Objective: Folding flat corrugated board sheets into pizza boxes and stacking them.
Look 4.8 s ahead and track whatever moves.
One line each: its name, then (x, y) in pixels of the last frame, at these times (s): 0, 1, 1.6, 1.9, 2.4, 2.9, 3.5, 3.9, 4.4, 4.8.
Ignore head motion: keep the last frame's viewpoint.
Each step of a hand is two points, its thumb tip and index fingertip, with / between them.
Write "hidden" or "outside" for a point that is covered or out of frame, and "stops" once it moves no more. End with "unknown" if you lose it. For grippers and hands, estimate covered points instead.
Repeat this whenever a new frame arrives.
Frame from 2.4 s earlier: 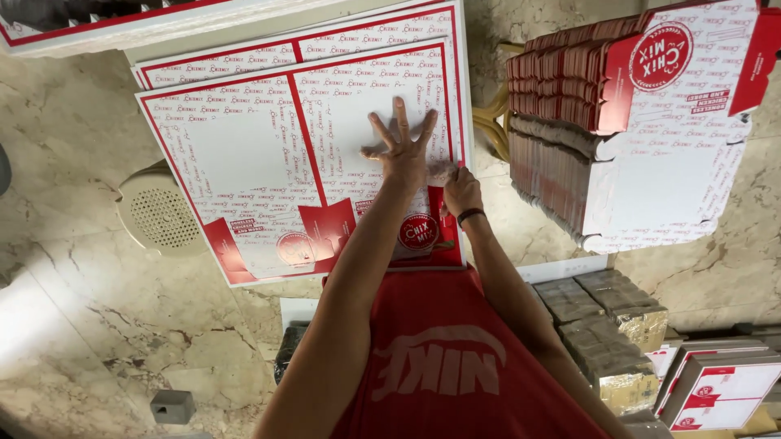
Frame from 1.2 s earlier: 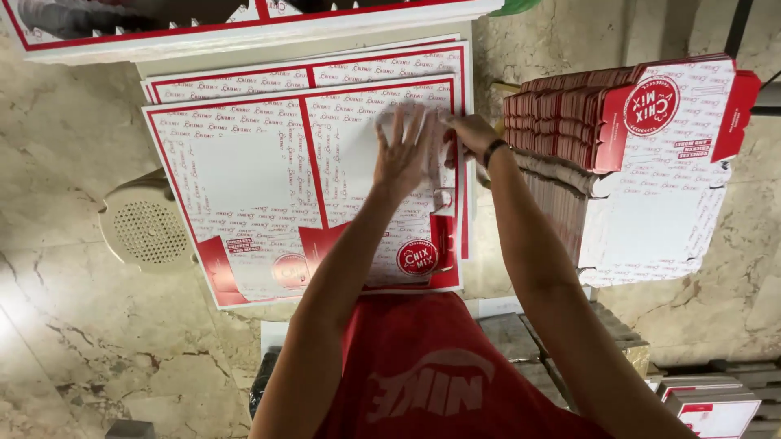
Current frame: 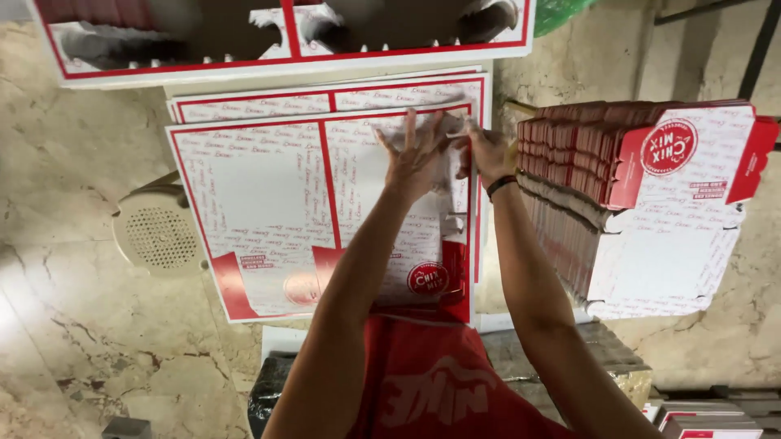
left hand: (426, 164)/(454, 129) (435, 186)/(454, 155) (350, 290)/(368, 250) (358, 265)/(396, 237) (319, 299)/(334, 255) (311, 298)/(330, 253) (318, 263)/(361, 239) (314, 247)/(371, 239) (262, 292)/(291, 252) (257, 280)/(293, 250)
right hand: (470, 120)/(462, 146) (472, 139)/(484, 157) (343, 309)/(341, 299) (351, 312)/(358, 339) (333, 314)/(337, 306) (310, 302)/(320, 298) (338, 308)/(333, 300) (335, 311)/(334, 309) (249, 323)/(260, 317) (242, 316)/(247, 313)

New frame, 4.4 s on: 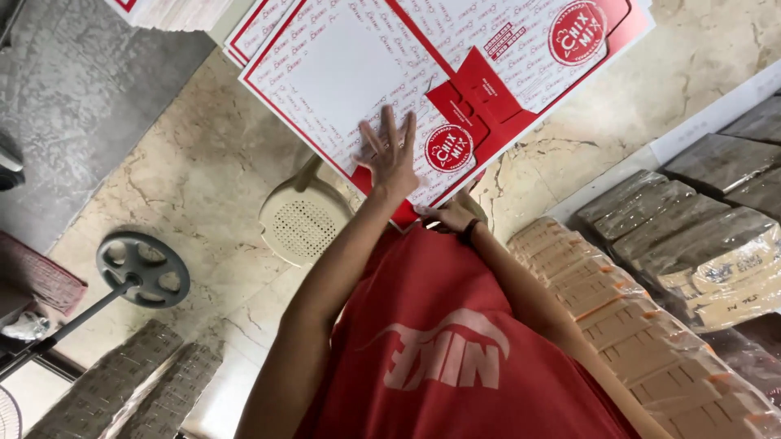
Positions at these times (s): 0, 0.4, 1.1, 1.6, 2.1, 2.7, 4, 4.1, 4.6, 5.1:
bundle of red-and-white die-cut box sheets: (433, 55) (443, 41) (432, 63) (428, 45) (429, 30) (416, 35) (435, 14) (434, 13) (430, 12) (428, 22)
left hand: (410, 177)/(412, 110) (398, 171)/(413, 113) (356, 143)/(331, 115) (354, 161)/(365, 167) (357, 159)/(359, 160) (352, 160)/(359, 160) (417, 75)/(377, 16) (418, 77)/(377, 19) (416, 70)/(376, 20) (412, 48)/(393, 39)
right hand: (418, 205)/(423, 202) (407, 210)/(410, 210) (401, 206)/(406, 204) (388, 169)/(409, 183) (352, 147)/(366, 150) (343, 167)/(348, 144) (441, 45)/(455, 76) (448, 46)/(456, 77) (475, 35)/(481, 55) (455, 54)/(465, 87)

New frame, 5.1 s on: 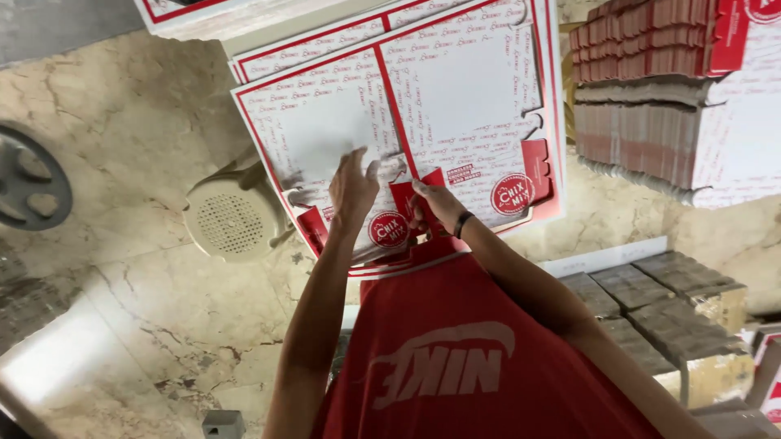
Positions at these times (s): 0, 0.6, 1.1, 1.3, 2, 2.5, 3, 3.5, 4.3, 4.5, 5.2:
left hand: (381, 162)/(371, 144) (427, 162)/(415, 172) (422, 172)/(424, 180) (426, 169)/(426, 182) (441, 162)/(435, 182) (429, 153)/(428, 162) (432, 154)/(434, 168) (426, 157)/(431, 163) (423, 152)/(409, 161) (418, 160)/(416, 162) (427, 155)/(428, 160)
right hand: (412, 178)/(410, 204) (434, 163)/(435, 164) (426, 163)/(437, 174) (430, 164)/(437, 169) (403, 158)/(425, 160) (430, 164)/(447, 172) (435, 162)/(448, 170) (434, 161)/(435, 160) (439, 158)/(440, 160) (436, 160)/(443, 173) (430, 164)/(440, 166)

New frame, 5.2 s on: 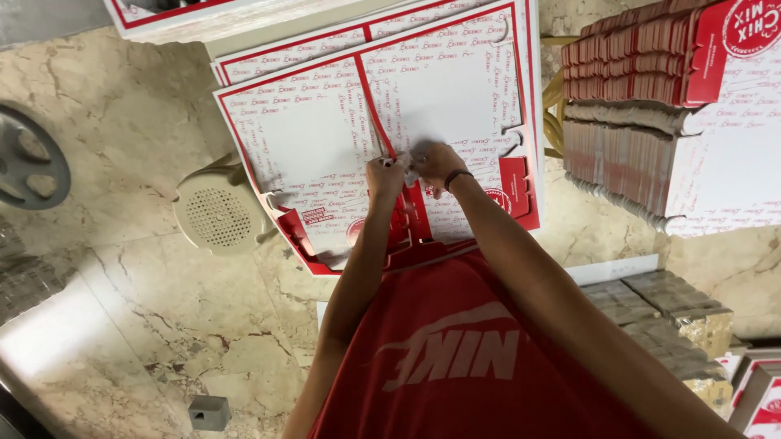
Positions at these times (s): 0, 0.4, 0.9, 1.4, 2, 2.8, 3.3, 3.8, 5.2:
bundle of red-and-white die-cut box sheets: (389, 146) (390, 151) (386, 154) (390, 160) (397, 179) (349, 228) (375, 230) (395, 202) (383, 145)
left hand: (405, 162)/(406, 167) (396, 151)/(398, 149) (408, 201)/(407, 189) (370, 276)/(380, 258) (270, 133)/(265, 112) (283, 312)/(286, 287) (404, 325)/(406, 310) (272, 278)/(260, 261) (493, 197)/(488, 145)
right hand: (405, 172)/(416, 175) (414, 165)/(415, 160) (403, 164)/(420, 181) (459, 252)/(456, 258) (380, 271)/(378, 268) (435, 267)/(438, 274) (454, 333)/(451, 311) (518, 259)/(525, 239) (512, 216)/(518, 207)

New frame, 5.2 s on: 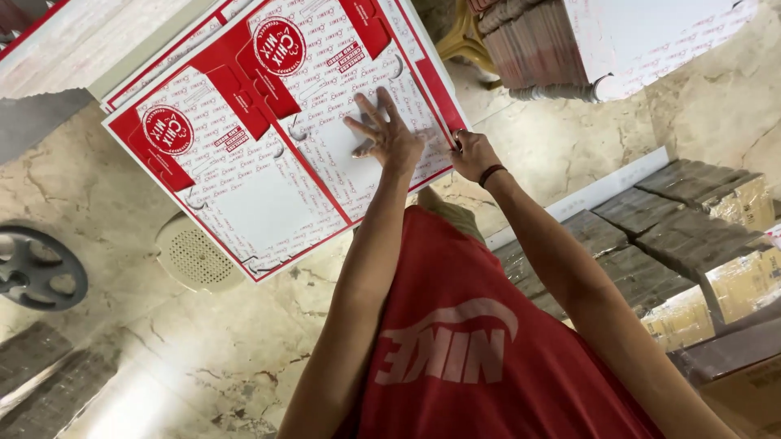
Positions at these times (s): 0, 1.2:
left hand: (413, 142)/(380, 91) (402, 155)/(423, 107)

